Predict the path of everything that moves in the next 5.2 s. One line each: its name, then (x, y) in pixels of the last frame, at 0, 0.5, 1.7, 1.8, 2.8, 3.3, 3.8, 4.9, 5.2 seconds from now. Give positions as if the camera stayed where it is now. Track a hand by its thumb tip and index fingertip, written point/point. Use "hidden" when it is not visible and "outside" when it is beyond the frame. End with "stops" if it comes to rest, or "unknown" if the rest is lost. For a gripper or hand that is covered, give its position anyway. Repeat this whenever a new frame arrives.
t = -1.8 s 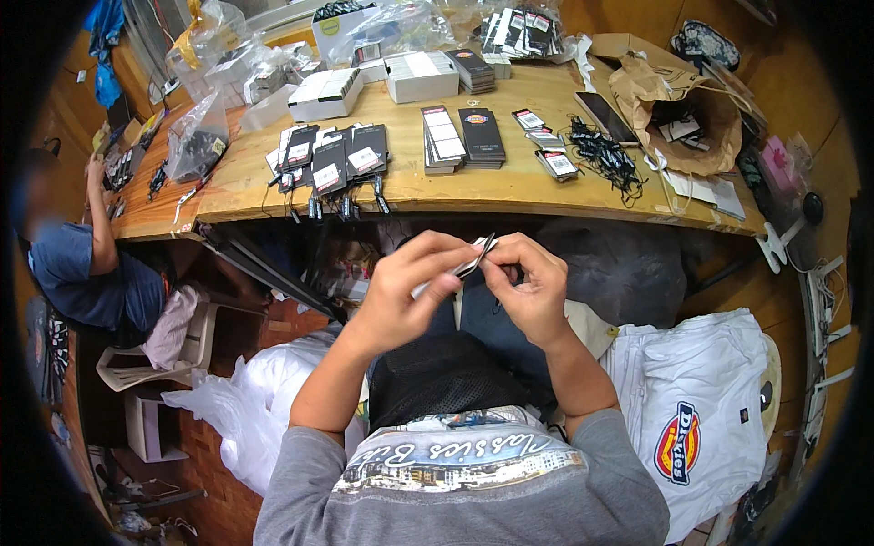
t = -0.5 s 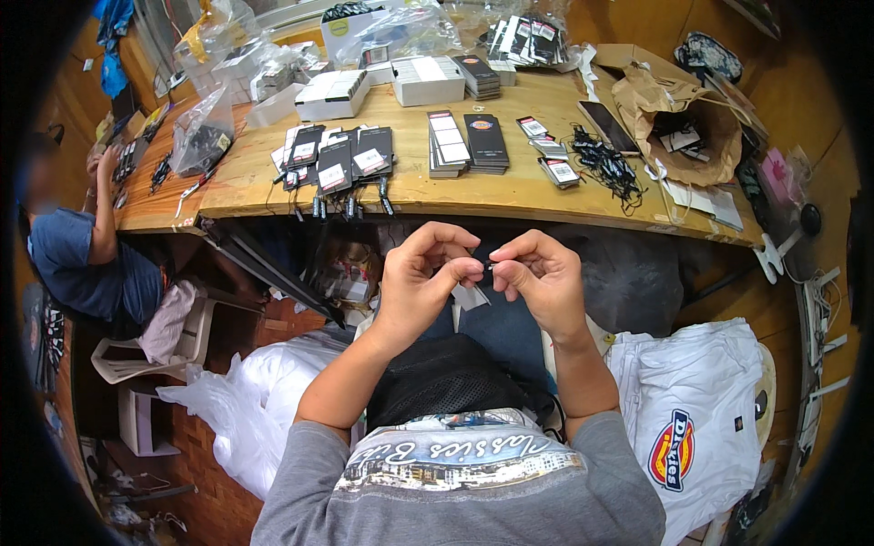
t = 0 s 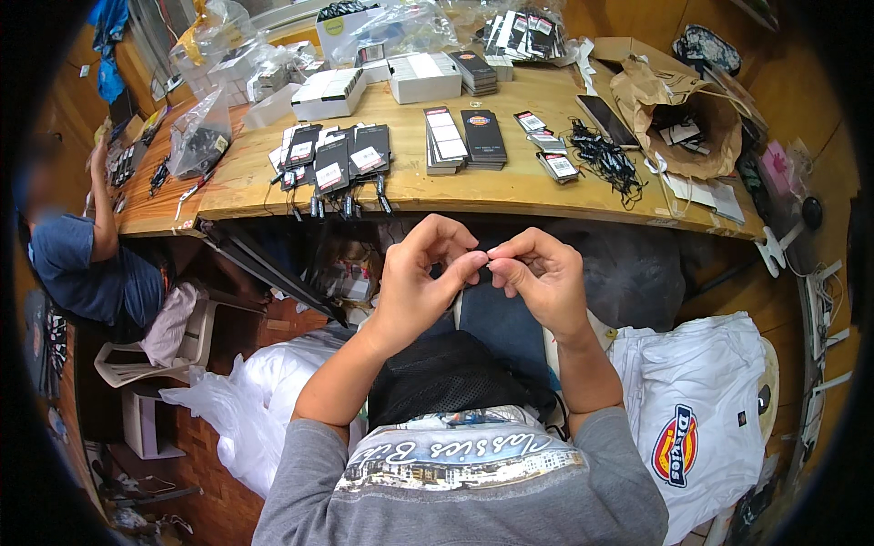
strung hang tag bundle: (451, 277) (449, 310) (297, 152) (299, 143) stops
black Dickies hang tag: (483, 134) (483, 134) (483, 134) (483, 134) (492, 89) (487, 119) (526, 154) (562, 211) (578, 221)
long white label tag: (444, 134) (444, 134) (444, 134) (444, 134) (455, 102) (476, 169) (515, 196) (520, 248) (539, 260)
small barcode tag: hidden hidden hidden hidden (532, 119) (527, 125) (488, 141) (541, 196) (575, 204)
black string fastener: hidden hidden hidden hidden hidden hidden hidden (631, 100) (581, 149)
left hand: (478, 256)/(465, 242) (494, 260)/(479, 227) (298, 160)/(317, 142) (308, 156)/(331, 137) (447, 84)/(437, 75) (462, 113)/(455, 109) (478, 138)/(469, 140) (530, 188)/(529, 177) (566, 198)/(565, 188)
right hand: (494, 263)/(494, 258) (500, 261)/(500, 259) (457, 149)/(454, 139) (479, 130)/(476, 118) (492, 66)/(492, 61) (528, 128)/(541, 114) (493, 139)/(501, 142) (639, 104)/(632, 85) (595, 139)/(586, 126)

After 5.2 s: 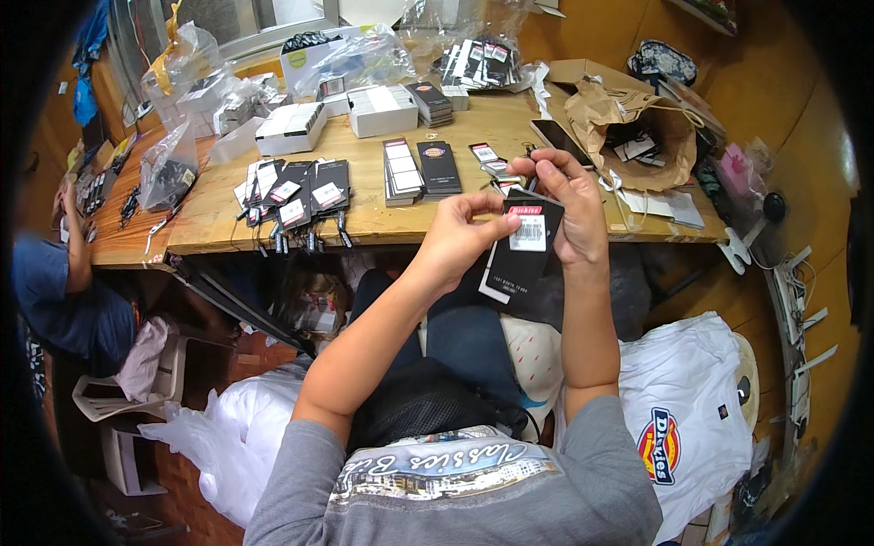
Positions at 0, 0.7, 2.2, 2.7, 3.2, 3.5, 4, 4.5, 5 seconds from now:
black Dickies hang tag: (520, 251) (424, 284) (431, 271) (408, 275) (428, 278) (418, 289) (414, 303) (416, 318) (422, 333)
long white label tag: (492, 287) (420, 322) (417, 275) (404, 269) (418, 278) (411, 293) (404, 303) (409, 320) (413, 335)
small barcode tag: (527, 229) (420, 263) (446, 267) (438, 276) (440, 272) (431, 273) hidden hidden hidden
black string fastener: (530, 177) (519, 268) (463, 266) (467, 254) (457, 267) (446, 266) (421, 291) (447, 289) (452, 288)
left hand: (518, 225)/(516, 215) (410, 259)/(413, 238) (420, 290)/(420, 262) (406, 279)/(420, 254) (415, 287)/(422, 268) (415, 281)/(419, 271) (370, 251)/(366, 253) (422, 289)/(428, 278) (437, 296)/(431, 271)
right hand: (543, 167)/(535, 154) (523, 243)/(519, 236) (454, 275)/(462, 271) (453, 275)/(459, 272) (446, 283)/(453, 277) (441, 284)/(449, 278) (436, 302)/(436, 300) (460, 292)/(455, 280) (466, 273)/(461, 279)

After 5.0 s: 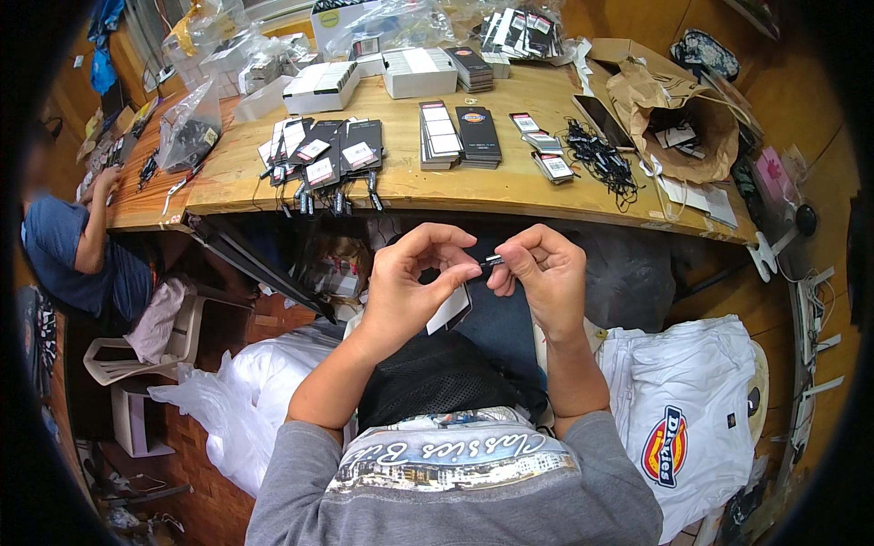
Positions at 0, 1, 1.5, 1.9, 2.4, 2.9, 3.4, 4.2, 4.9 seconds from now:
black Dickies hang tag: (455, 307) (459, 312) (278, 166) (287, 151) (295, 138) stops
long white label tag: (447, 310) (456, 314) (275, 164) hidden hidden hidden hidden hidden hidden
black string fastener: (490, 261) (470, 290) (255, 172) hidden hidden hidden hidden hidden hidden
black Dickies hang tag: (478, 132) (478, 132) (478, 132) (478, 132) (481, 123) (477, 94) (455, 103) (501, 151) (502, 180)
long white label tag: (438, 130) (438, 130) (438, 130) (438, 130) (443, 123) (441, 107) (452, 151) (511, 192) (493, 225)
small barcode tag: hidden hidden hidden hidden hidden (526, 122) (523, 126) (488, 132) (497, 172)
left hand: (474, 268)/(469, 241) (473, 297)/(485, 248) (252, 180)/(256, 167) (315, 141)/(332, 118) (441, 137)/(424, 97) (420, 73)/(412, 67) (440, 77)/(435, 80) (465, 121)/(459, 123) (480, 157)/(476, 151)
right hand: (507, 246)/(500, 251) (477, 270)/(476, 281) (359, 274)/(346, 268) (479, 128)/(477, 99) (479, 130)/(476, 93) (482, 78)/(480, 66) (519, 128)/(535, 114) (483, 131)/(499, 122) (617, 82)/(616, 83)

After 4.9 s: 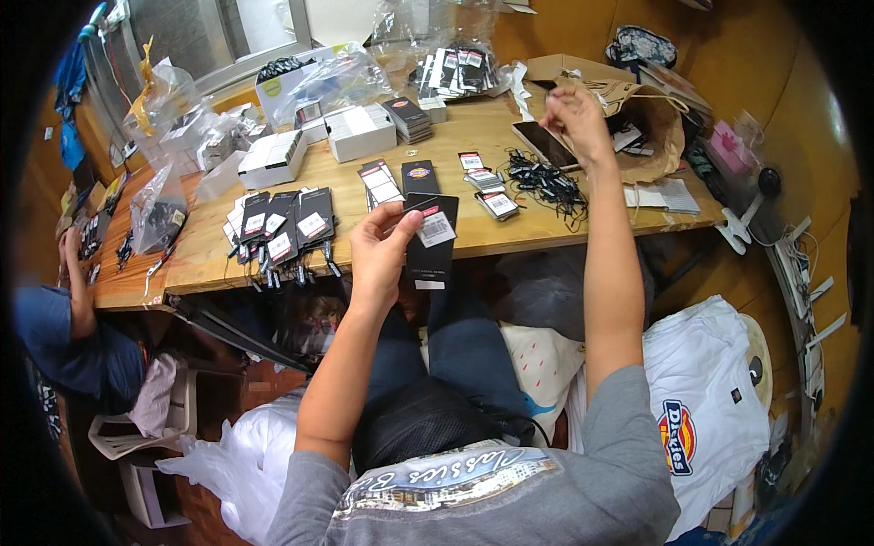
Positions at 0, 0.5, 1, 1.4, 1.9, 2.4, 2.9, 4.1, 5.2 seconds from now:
black Dickies hang tag: (432, 240) (419, 300) (409, 322) (398, 315) (378, 311) (400, 308) (392, 308) (405, 310) (392, 341)
long white label tag: (429, 284) (405, 336) (399, 361) (400, 355) (391, 352) (389, 332) (388, 311) (395, 327) (386, 353)
small barcode tag: (434, 227) (435, 282) (424, 303) (408, 277) (414, 286) (418, 290) (415, 286) (434, 296) (414, 308)
black string fastener: (557, 126) (462, 231) (448, 242) (422, 310) (430, 286) (437, 291) (444, 297) (467, 313) (441, 318)
left hand: (419, 214)/(415, 207) (419, 265)/(413, 253) (411, 291)/(407, 282) (404, 288)/(402, 270) (406, 294)/(391, 270) (394, 315)/(410, 291) (406, 303)/(401, 279) (400, 301)/(412, 276) (407, 305)/(406, 301)
right hand: (545, 105)/(545, 106) (501, 225)/(493, 218) (507, 198)/(502, 199) (413, 293)/(412, 285) (432, 289)/(434, 284) (435, 288)/(442, 287) (425, 284)/(435, 284) (442, 297)/(454, 294) (421, 317)/(428, 307)

